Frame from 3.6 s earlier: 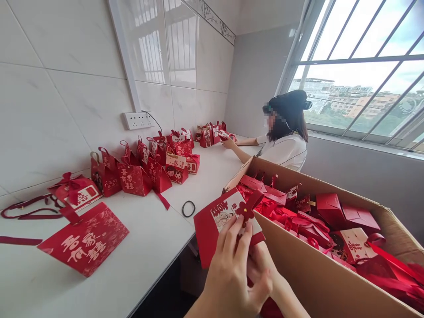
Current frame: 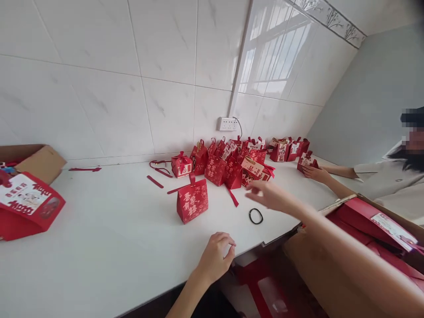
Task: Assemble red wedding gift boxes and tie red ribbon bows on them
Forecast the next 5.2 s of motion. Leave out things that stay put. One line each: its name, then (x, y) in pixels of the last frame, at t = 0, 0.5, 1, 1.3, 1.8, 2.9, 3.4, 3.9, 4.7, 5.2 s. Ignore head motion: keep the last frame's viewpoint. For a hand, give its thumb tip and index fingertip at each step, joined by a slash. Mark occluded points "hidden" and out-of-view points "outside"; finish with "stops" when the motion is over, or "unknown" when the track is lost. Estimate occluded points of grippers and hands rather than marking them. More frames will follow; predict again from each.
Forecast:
red gift box with gold characters and floral print: (193, 201) (193, 201) (194, 201) (201, 201) (224, 210) (229, 221) (222, 210) (223, 210) (221, 212) (220, 213)
left hand: (232, 247)/(238, 248) (170, 226)/(171, 219) (184, 199)/(173, 186) (195, 188)/(195, 188) (224, 177)/(222, 179) (234, 194)/(232, 199) (225, 194)/(222, 197) (227, 194)/(225, 197) (221, 195)/(219, 200) (220, 194)/(218, 200)
right hand: (248, 194)/(247, 192) (270, 160)/(293, 153) (250, 182)/(247, 180) (210, 180)/(209, 179) (234, 179)/(235, 189) (241, 197)/(240, 205) (298, 172)/(335, 160) (276, 181)/(294, 167) (229, 196)/(227, 197) (228, 196)/(226, 197)

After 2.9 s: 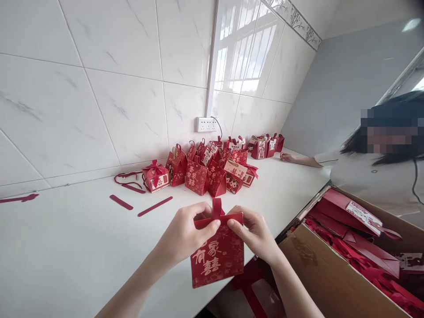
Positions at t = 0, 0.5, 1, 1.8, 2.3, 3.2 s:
red gift box with gold characters and floral print: (217, 250) (208, 232) (210, 231) (207, 233) stops
left hand: (220, 219)/(218, 225) (210, 214)/(206, 219) (211, 213)/(209, 218) (205, 216)/(202, 222) stops
right hand: (228, 220)/(228, 229) (287, 179)/(327, 165) (267, 194)/(286, 178) (215, 214)/(213, 215) stops

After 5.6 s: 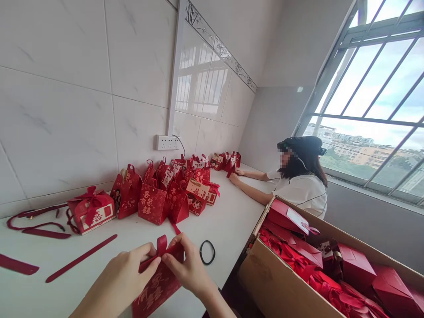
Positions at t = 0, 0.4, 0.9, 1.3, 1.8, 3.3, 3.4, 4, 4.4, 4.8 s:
red gift box with gold characters and floral print: (158, 283) (157, 286) (158, 287) (161, 278) (159, 287) outside outside (167, 296) (167, 302) (168, 299)
left hand: (157, 256)/(154, 264) (156, 262)/(151, 273) (153, 261)/(147, 274) (153, 261)/(147, 274) (157, 265)/(154, 276) (170, 269)/(169, 275) (171, 271)/(170, 279) (169, 267)/(166, 275) (173, 264)/(174, 272) (175, 262)/(170, 272)
right hand: (166, 257)/(172, 253) (168, 255)/(174, 254) (165, 259)/(164, 258) (269, 171)/(240, 184) (181, 260)/(178, 253) (179, 278)/(177, 287) (182, 269)/(180, 278) (181, 270)/(185, 264) (175, 272)/(180, 265) (178, 268)/(180, 267)

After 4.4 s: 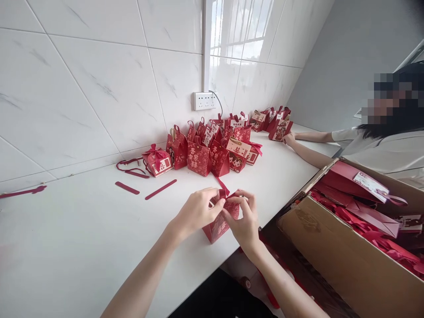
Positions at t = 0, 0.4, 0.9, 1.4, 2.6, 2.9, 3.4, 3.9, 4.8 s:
red gift box with gold characters and floral print: (220, 221) (221, 219) (227, 213) (226, 212) (226, 213) (226, 212) (219, 221) (222, 221) (224, 219)
left hand: (223, 198)/(223, 204) (224, 197)/(220, 203) (216, 198)/(214, 206) (214, 198)/(215, 206) (213, 199)/(215, 205) (213, 199)/(216, 205) (216, 200)/(218, 207) (223, 199)/(221, 208) (223, 200)/(219, 208)

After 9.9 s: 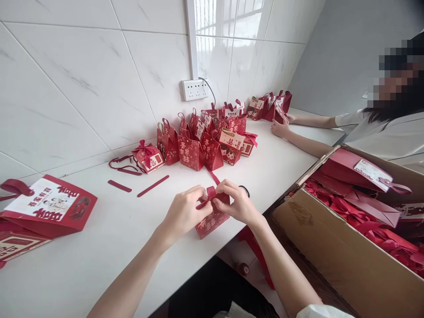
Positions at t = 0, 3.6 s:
red gift box with gold characters and floral print: (213, 216) (327, 180)
left hand: (206, 201)/(202, 206) (362, 223)/(354, 182)
right hand: (215, 199)/(213, 199) (339, 198)/(334, 185)

